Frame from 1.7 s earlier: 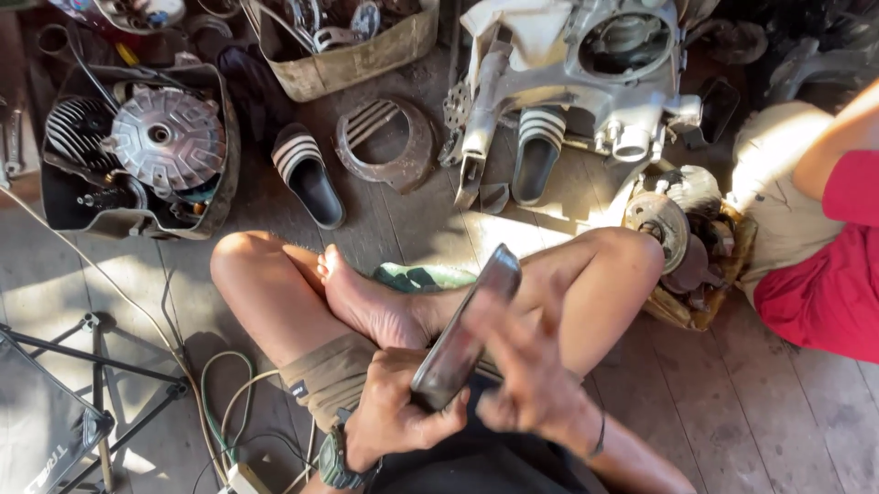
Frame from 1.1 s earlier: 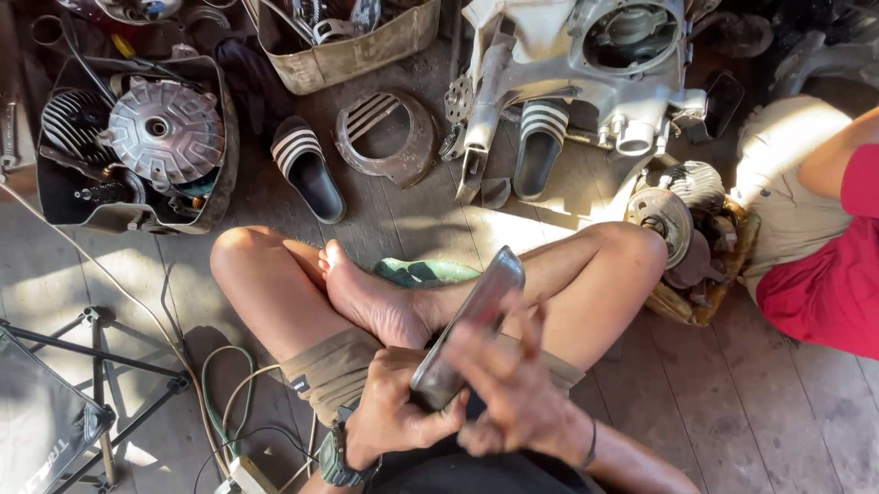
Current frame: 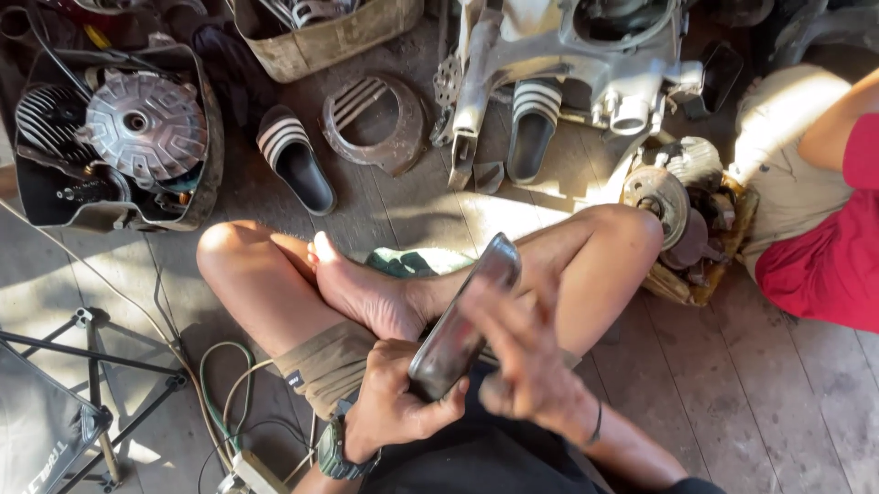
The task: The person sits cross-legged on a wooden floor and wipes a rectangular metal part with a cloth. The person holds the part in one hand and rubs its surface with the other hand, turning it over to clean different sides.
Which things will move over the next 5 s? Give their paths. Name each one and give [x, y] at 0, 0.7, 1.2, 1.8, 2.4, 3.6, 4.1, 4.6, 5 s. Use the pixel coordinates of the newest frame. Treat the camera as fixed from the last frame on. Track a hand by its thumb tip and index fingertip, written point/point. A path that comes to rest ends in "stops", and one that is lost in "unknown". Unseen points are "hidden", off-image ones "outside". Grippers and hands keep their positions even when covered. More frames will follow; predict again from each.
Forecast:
shiny rectangular metal cover: [463, 318] [459, 312] [409, 309] [411, 311] [407, 312] [439, 296] [460, 292] [443, 287] [433, 292]
small dark scrap of abrasive cloth: hidden hidden hidden hidden hidden [499, 257] [506, 278] hidden hidden
left hand: [460, 388]/[437, 387] [448, 382]/[435, 372] [397, 382]/[384, 347] [397, 381]/[386, 355] [390, 381]/[380, 352] [429, 347]/[422, 348] [445, 340]/[437, 337] [413, 335]/[412, 329] [403, 339]/[403, 322]
right hand: [490, 376]/[465, 298] [613, 173]/[665, 129] [680, 144]/[696, 119] [669, 139]/[675, 130] [639, 155]/[670, 105] [494, 287]/[489, 263] [505, 301]/[505, 273] [466, 357]/[463, 313] [479, 342]/[482, 286]

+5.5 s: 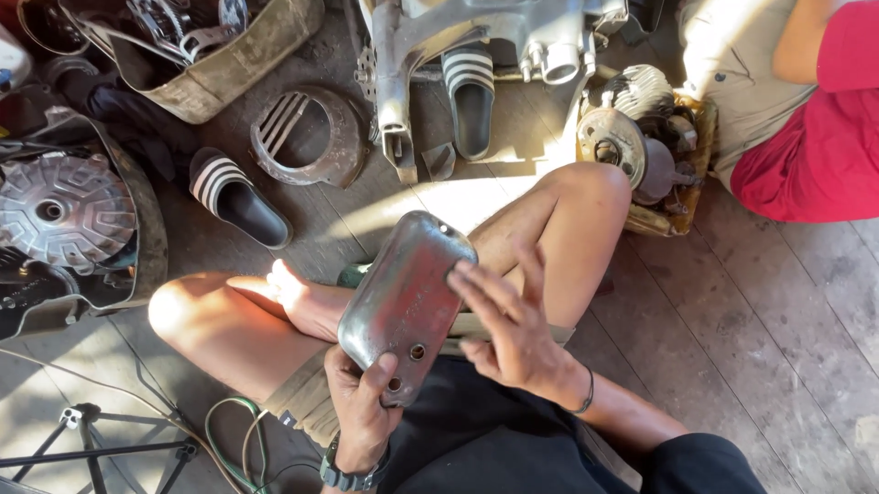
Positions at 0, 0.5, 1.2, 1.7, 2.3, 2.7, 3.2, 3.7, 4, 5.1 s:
left hand: [383, 363]/[379, 345] [384, 364]/[384, 340] [373, 373]/[369, 342] [366, 374]/[363, 344] [365, 374]/[364, 340] [376, 363]/[375, 337] [372, 365]/[374, 336] [367, 367]/[368, 339] stops
right hand: [459, 338]/[455, 274] [466, 339]/[464, 278] [433, 387]/[418, 330] [439, 387]/[427, 328] [458, 333]/[452, 280] [441, 395]/[430, 330] [441, 393]/[432, 327] [435, 395]/[428, 329] [441, 382]/[431, 319] [444, 341]/[443, 283]

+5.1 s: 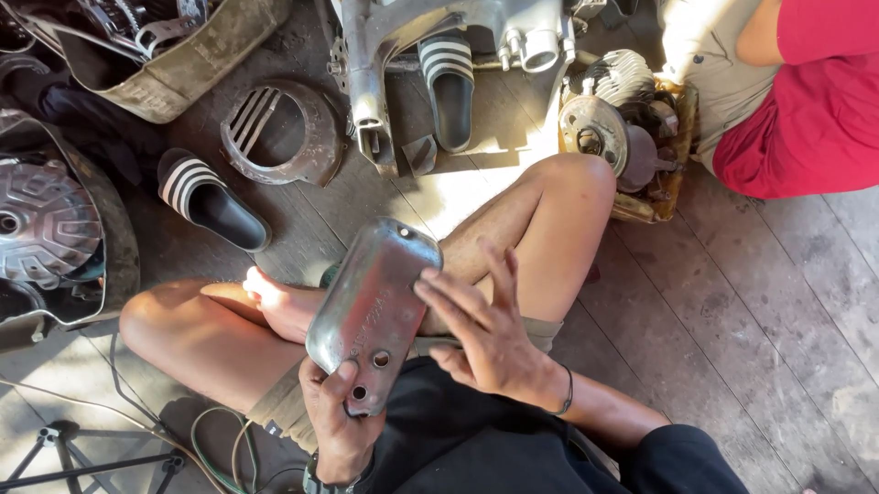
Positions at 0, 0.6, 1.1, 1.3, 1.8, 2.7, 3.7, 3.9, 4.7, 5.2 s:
shiny rectangular metal cover: [375, 312] [381, 310] [396, 307] [393, 308] [382, 310] [377, 313] [382, 307] [380, 307] [376, 310] [385, 300]
left hand: [344, 372]/[345, 338] [346, 369]/[347, 335] [365, 363]/[365, 330] [360, 363]/[363, 334] [347, 369]/[349, 344] [344, 372]/[346, 348] [351, 365]/[350, 337] [349, 365]/[348, 338] [346, 369]/[348, 344] [355, 362]/[355, 336]
right hand: [425, 343]/[421, 283] [419, 380]/[410, 320] [431, 373]/[426, 312] [439, 353]/[434, 283] [429, 370]/[421, 307] [429, 354]/[423, 291] [430, 346]/[427, 281] [421, 366]/[411, 310] [430, 340]/[421, 282] [434, 347]/[427, 281]

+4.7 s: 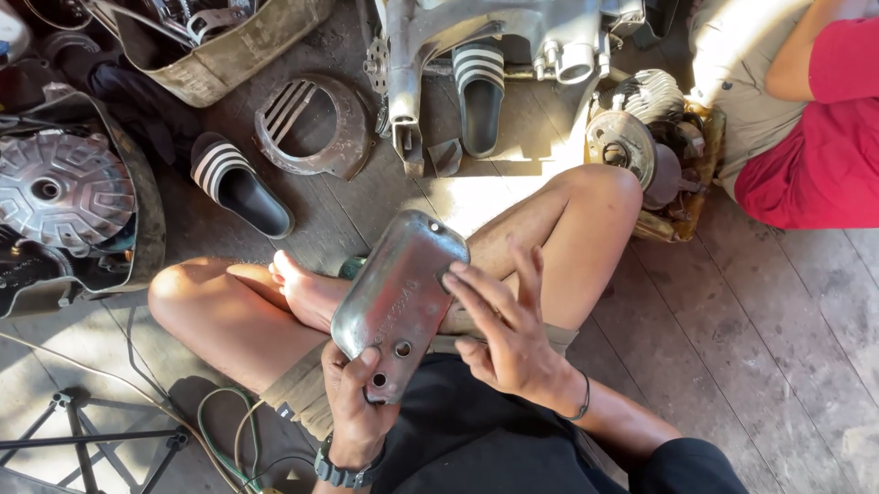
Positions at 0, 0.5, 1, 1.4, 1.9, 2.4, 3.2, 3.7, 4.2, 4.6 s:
shiny rectangular metal cover: [400, 302] [409, 293] [409, 293] [412, 293] [419, 297] stops
small dark scrap of abrasive cloth: [445, 279] [451, 278] [454, 269] hidden hidden hidden [428, 310] [423, 307] hidden hidden
left hand: [367, 357]/[370, 333] [377, 351]/[377, 326] [382, 349]/[382, 330] [383, 352]/[385, 329] [397, 357]/[394, 340] [402, 354]/[402, 332] [405, 360]/[403, 345] stops
right hand: [454, 334]/[449, 276] [458, 340]/[455, 276] [459, 336]/[461, 264] [427, 386]/[421, 320] [427, 393]/[416, 318] [437, 376]/[434, 302] [431, 387]/[430, 315] [429, 394]/[427, 313] [428, 395]/[426, 315] [450, 344]/[444, 285]

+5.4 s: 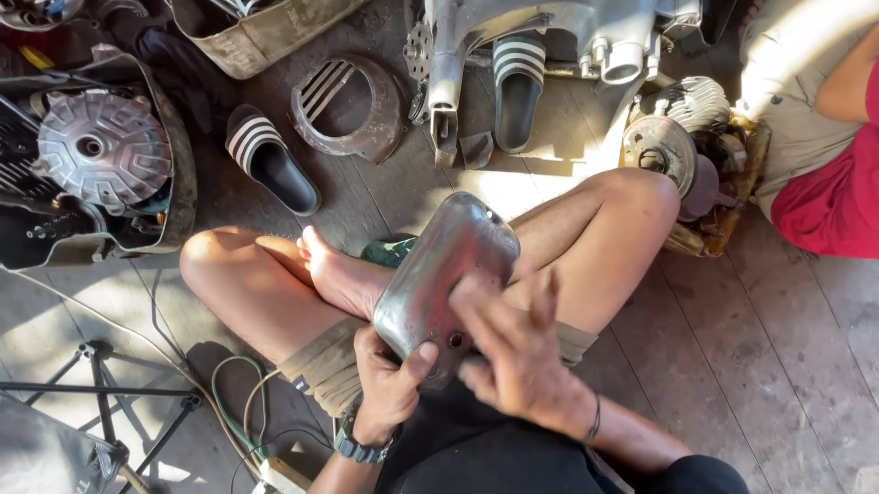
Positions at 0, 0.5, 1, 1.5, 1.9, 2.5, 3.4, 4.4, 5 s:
left hand: [426, 350]/[423, 336] [424, 348]/[424, 333] [425, 349]/[423, 333] [440, 361]/[435, 337] [447, 367]/[434, 359] [461, 371]/[437, 376] [461, 370]/[447, 360] [451, 369]/[431, 369] [439, 365]/[426, 357]
right hand: [456, 356]/[457, 296] [442, 395]/[439, 318] [444, 384]/[449, 303] [453, 387]/[456, 298] [471, 364]/[466, 278] [462, 386]/[459, 291] [467, 400]/[446, 309] [458, 427]/[435, 325] [472, 363]/[465, 271]

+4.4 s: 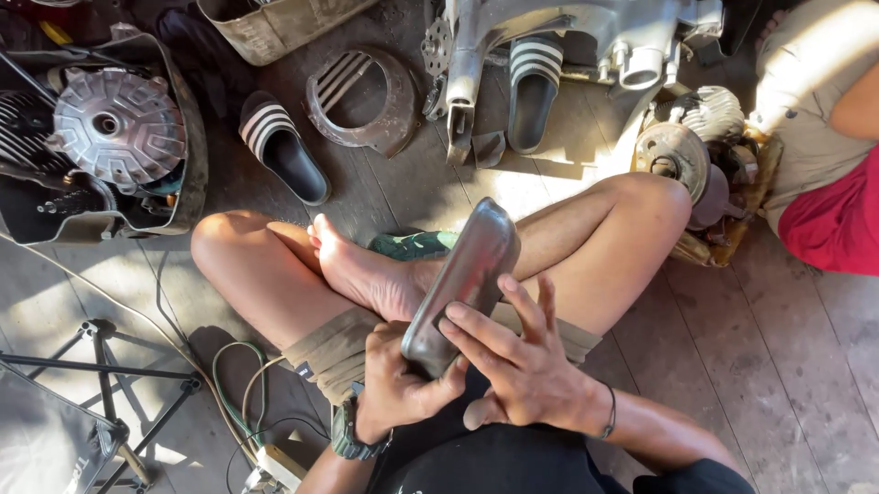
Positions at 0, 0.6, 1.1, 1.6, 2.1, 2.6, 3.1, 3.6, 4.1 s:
shiny rectangular metal cover: [461, 285] [457, 282] [481, 283] [527, 232] [550, 200] [531, 193] [538, 212] [531, 213] [518, 219]
left hand: [460, 366]/[441, 364] [448, 361]/[434, 352] [461, 355]/[457, 333] [495, 290]/[492, 274] [506, 240]/[509, 232] [487, 229]/[496, 210] [492, 249]/[499, 224] [486, 249]/[488, 224] [474, 256]/[474, 229]
right hand: [465, 423]/[446, 320] [481, 360]/[478, 268] [511, 347]/[524, 252] [548, 301]/[569, 214] [550, 276]/[558, 208] [532, 268]/[536, 208] [547, 267]/[551, 211] [543, 281]/[546, 224] [548, 271]/[554, 219]

